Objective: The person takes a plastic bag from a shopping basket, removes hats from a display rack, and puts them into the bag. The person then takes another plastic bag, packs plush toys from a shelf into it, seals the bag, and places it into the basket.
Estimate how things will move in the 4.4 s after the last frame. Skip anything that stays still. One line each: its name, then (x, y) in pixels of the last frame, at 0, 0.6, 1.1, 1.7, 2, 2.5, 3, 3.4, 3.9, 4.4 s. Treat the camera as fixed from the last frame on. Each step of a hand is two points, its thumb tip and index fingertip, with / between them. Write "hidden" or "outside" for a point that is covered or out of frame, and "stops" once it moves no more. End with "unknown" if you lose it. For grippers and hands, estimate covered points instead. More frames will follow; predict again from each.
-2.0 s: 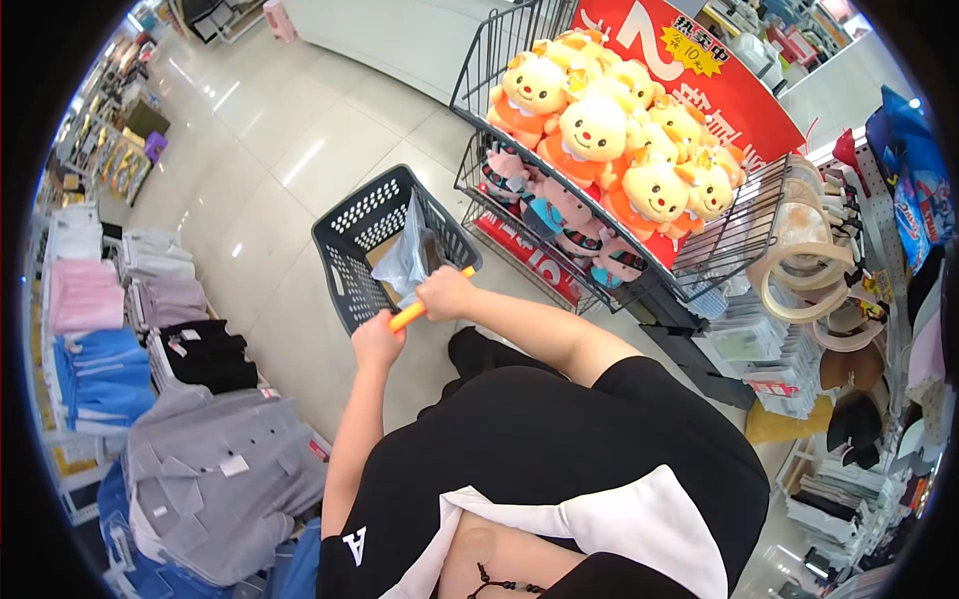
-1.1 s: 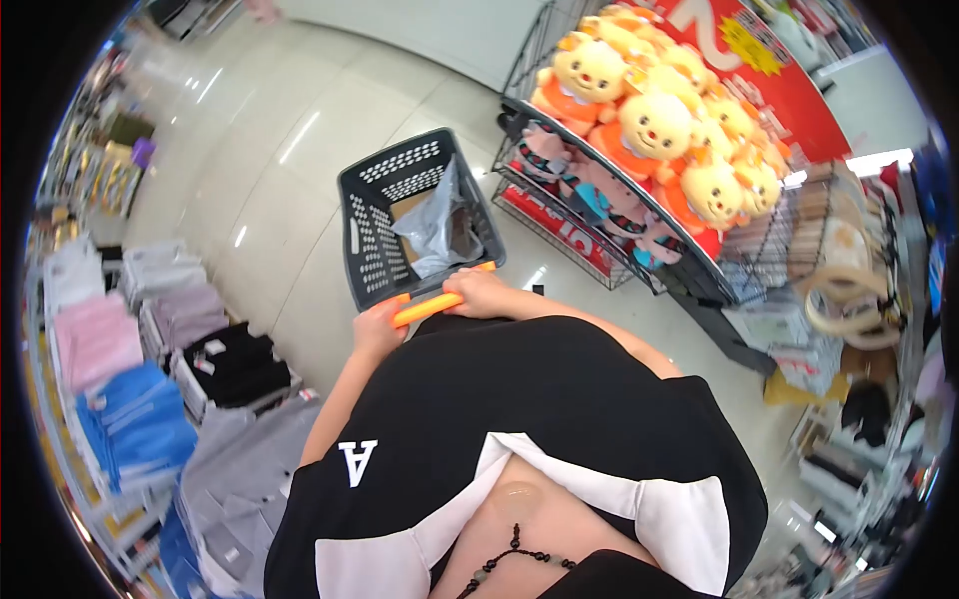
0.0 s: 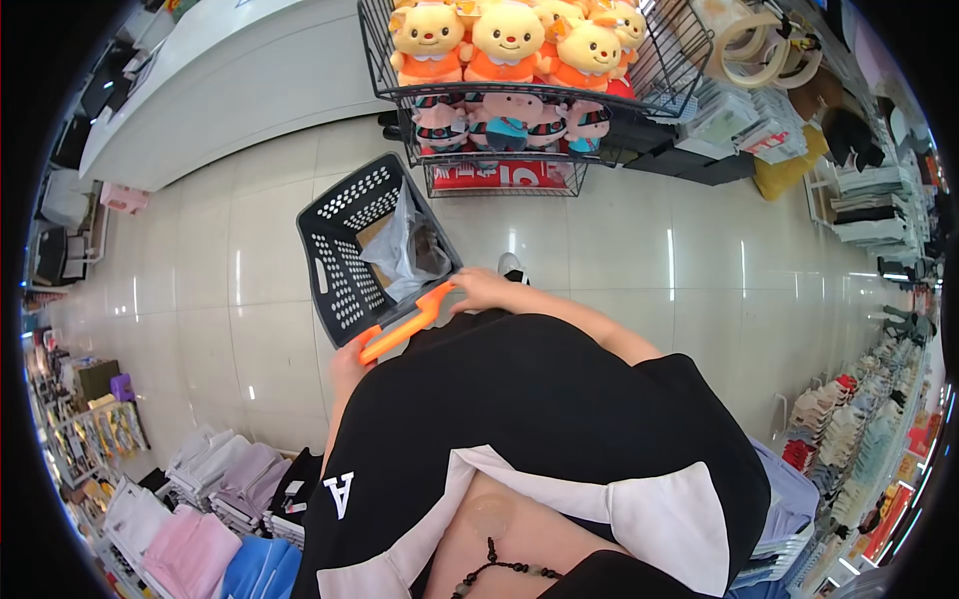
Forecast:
dark shopping basket with orange handle: (375, 252) (411, 181) (437, 135) (466, 100) stops
yellow plush bear in orange shirt: (587, 55) (587, 55) (588, 55) (601, 44) (594, 36) (526, 67) (535, 62) (550, 59) (546, 68) (570, 58)
left hand: (373, 359)/(368, 341) (412, 319)/(407, 311) (398, 324)/(397, 323) (436, 263)/(422, 250) (541, 85)/(529, 77) (498, 74)/(496, 72) (506, 81)/(503, 74) (513, 75)/(512, 74) (517, 75)/(515, 75) (526, 77)/(520, 74)
right hand: (453, 311)/(452, 288) (609, 124)/(608, 126) (615, 40)/(615, 48) (635, 21)/(629, 22) (631, 2)/(623, 5) (572, 19)/(564, 26) (568, 11)/(565, 11) (613, 8)/(602, 14) (596, 23)/(596, 18) (613, 28)/(603, 24)

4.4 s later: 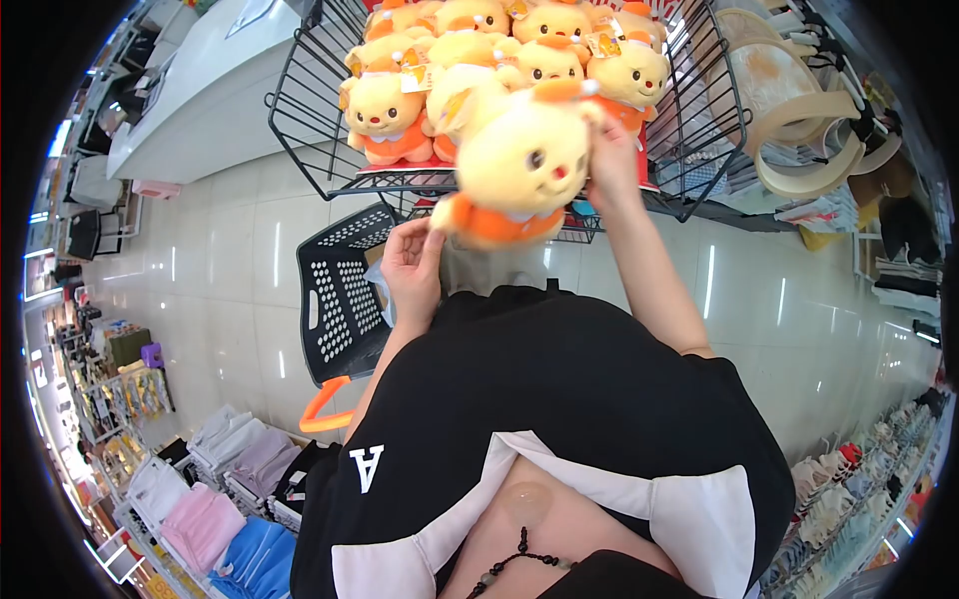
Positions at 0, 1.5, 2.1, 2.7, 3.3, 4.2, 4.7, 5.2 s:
dark shopping basket with orange handle: (357, 292) (316, 337) (305, 372) (345, 334) stops
yellow plush bear in orange shirt: (518, 165) (566, 122) stops
translucent plastic zip bag: (379, 285) (379, 285) (379, 285) (388, 303) (414, 301) (297, 339) (385, 297) (473, 280)
left hand: (433, 231)/(429, 224) (378, 404)/(365, 403) (372, 450)/(360, 446) (377, 331)/(378, 328) (402, 328)/(402, 326) (286, 346)/(281, 339) (317, 345)/(314, 334) (500, 339)/(501, 318)
right hand: (582, 115)/(570, 108) (543, 185)/(557, 179) (533, 200)/(552, 171) (513, 192)/(528, 177) (553, 177)/(560, 174) (487, 225)/(494, 186) (433, 235)/(437, 219) (486, 253)/(496, 259)

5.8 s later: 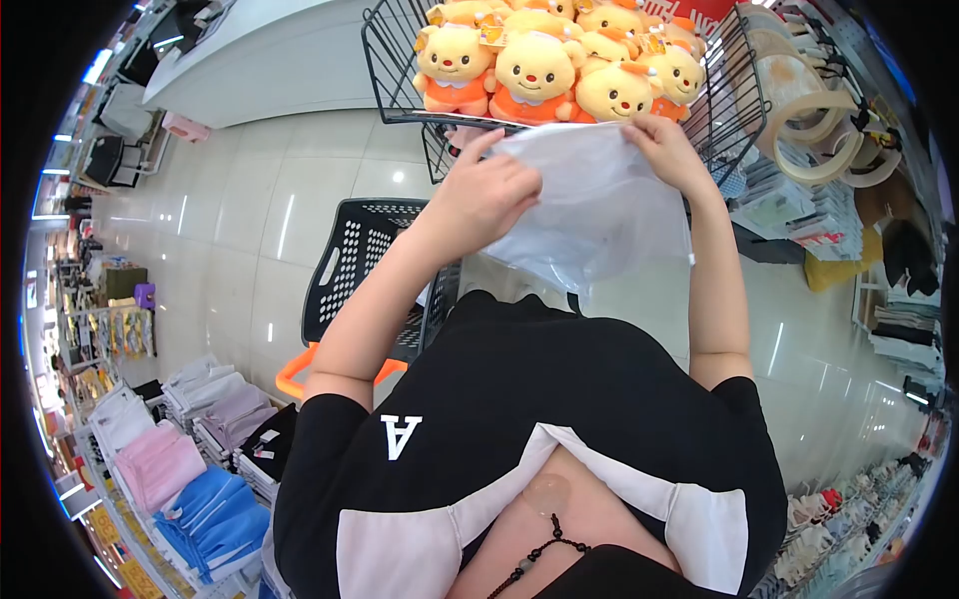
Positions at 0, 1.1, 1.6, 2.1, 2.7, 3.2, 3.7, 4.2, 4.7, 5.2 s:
yellow plush bear in orange shirt: (532, 78) (532, 78) (532, 78) (532, 78) (532, 77) (530, 77) (549, 62) (565, 86) (504, 132) (485, 203)
translucent plastic zip bag: (592, 207) (519, 233) (506, 202) (504, 195) (501, 185) (471, 186) (507, 181) (508, 197) (431, 225) (467, 203)
left hand: (529, 196)/(525, 189) (461, 272)/(467, 268) (450, 264)/(451, 253) unknown
right hand: (621, 134)/(630, 143) (592, 178)/(596, 189) (638, 122)/(640, 118) (632, 126)/(633, 120) (568, 69)/(576, 70) (558, 45)/(564, 54) (629, 18)/(620, 14) (667, 43)/(651, 34) (571, 80)/(558, 82) (504, 174)/(508, 175)

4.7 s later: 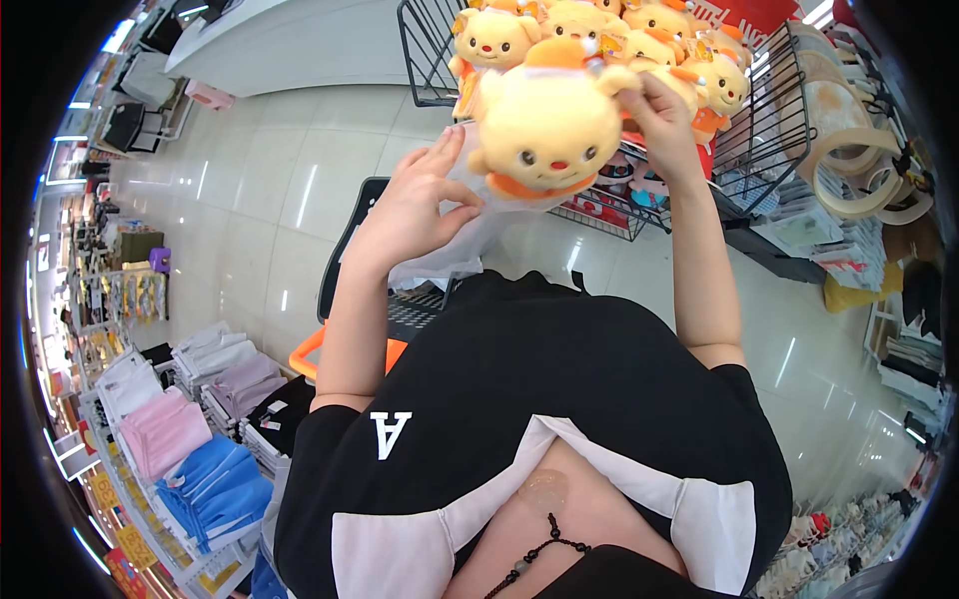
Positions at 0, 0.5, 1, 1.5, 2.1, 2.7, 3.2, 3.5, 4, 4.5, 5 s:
yellow plush bear in orange shirt: (547, 132) (520, 200) (495, 233) (500, 271) (495, 192) (423, 286) (432, 282) (436, 269) (458, 237) (444, 240) (429, 256)
translucent plastic zip bag: (465, 225) (502, 204) (492, 209) (447, 254) (479, 181) (438, 266) (433, 251) (436, 238) (437, 217) (428, 208) (408, 228)
pink plush pig in blue outfit: (568, 154) (568, 154) (568, 154) (568, 154) (568, 154) (568, 154) (568, 154) (568, 154) (563, 163) (559, 163) (574, 231)
left hand: (468, 209)/(473, 199) (471, 203)/(474, 192) (420, 159)/(421, 153) (351, 212)/(336, 204) (409, 120)/(414, 128) (395, 259)/(385, 252) (362, 287)/(353, 284) (362, 276)/(354, 276) (355, 267)/(352, 264) (353, 266)/(350, 263) (367, 273)/(357, 267)
right hand: (624, 86)/(610, 87) (543, 175)/(546, 176) (578, 228)/(596, 222) (575, 235)/(593, 240) (583, 146)/(594, 160) (601, 236)/(600, 229) (587, 228)/(585, 224) (590, 208)/(588, 209) (574, 156)/(581, 166) (568, 158)/(566, 162) (578, 264)/(574, 253)

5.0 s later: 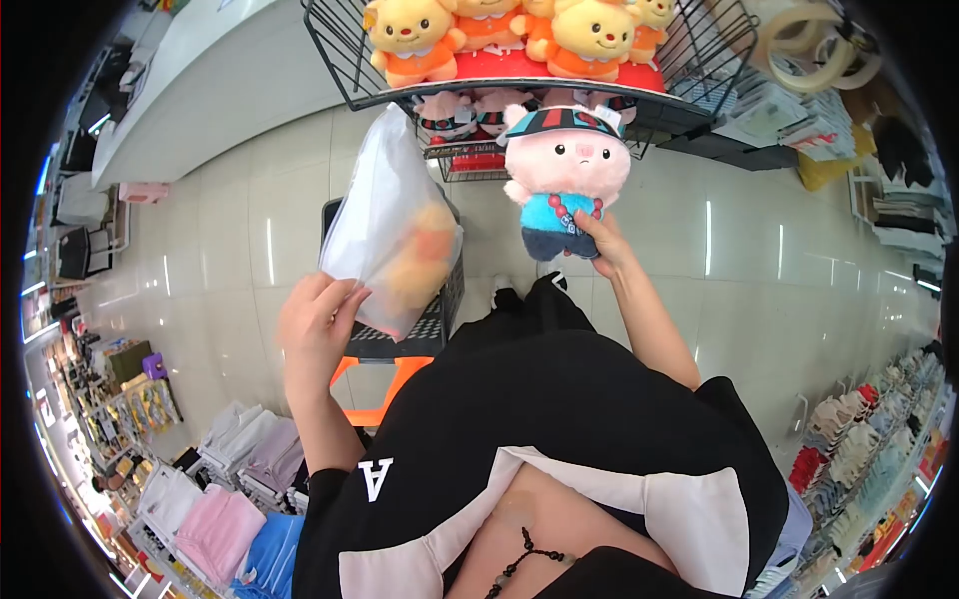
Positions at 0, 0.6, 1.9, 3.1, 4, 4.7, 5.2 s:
yellow plush bear in orange shirt: (420, 255) (435, 340) (427, 339) (394, 404) (378, 351) (356, 345) (354, 411)
translucent plastic zip bag: (393, 228) (428, 302) (416, 322) (437, 287) (429, 301) (406, 289) (352, 322)
pink plush pig in blue outfit: (563, 177) (577, 163) (495, 221) (466, 288) (445, 337) (402, 333) (365, 359)
left hand: (365, 292)/(352, 289) (406, 341)/(390, 337) (378, 303)/(351, 296) (390, 313)/(344, 317) (416, 296)/(370, 294) (344, 271)/(304, 277) (357, 337)/(311, 341)
right hand: (578, 210)/(566, 201) (583, 233)/(581, 159) (552, 241)/(530, 184) (529, 246)/(504, 219) (500, 285)/(481, 269) (534, 261)/(564, 250) (510, 192)/(506, 119)

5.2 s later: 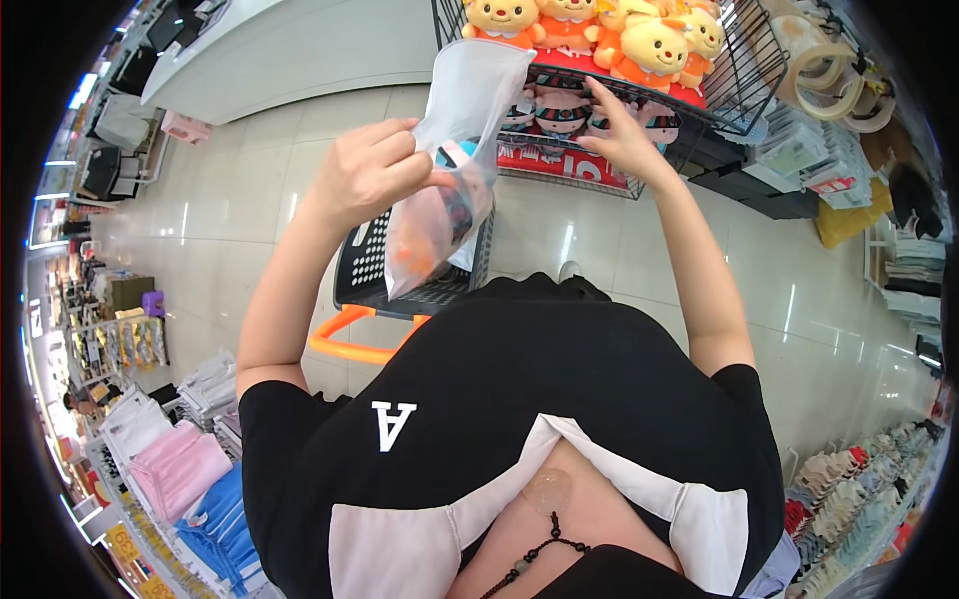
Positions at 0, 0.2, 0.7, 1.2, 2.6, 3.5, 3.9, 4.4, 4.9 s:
yellow plush bear in orange shirt: (417, 258) (418, 277) (556, 185) hidden (581, 238) (514, 235) (510, 247) (412, 247) (351, 250)
translucent plastic zip bag: (453, 162) (460, 178) (467, 168) (523, 163) (590, 115) (498, 134) (486, 156) (370, 191) (372, 196)
pink plush pig in blue outfit: (454, 198) (457, 223) (491, 189) (551, 182) (573, 167) (518, 165) (512, 181) (371, 221) (379, 215)
left hand: (450, 181)/(406, 168) (429, 199)/(384, 192) (351, 189)/(334, 196) (576, 120)/(570, 101) (475, 88)/(496, 95) (395, 103)/(416, 113) (393, 110)/(417, 112) (335, 200)/(335, 188) (343, 201)/(337, 194)
right hand: (581, 139)/(589, 80) (545, 109)/(547, 78) (582, 112)/(575, 116) (578, 120)/(574, 117) (781, 51)/(771, 41) (597, 100)/(589, 98) (580, 105)/(579, 116) (571, 159)/(570, 163) (627, 226)/(621, 229)

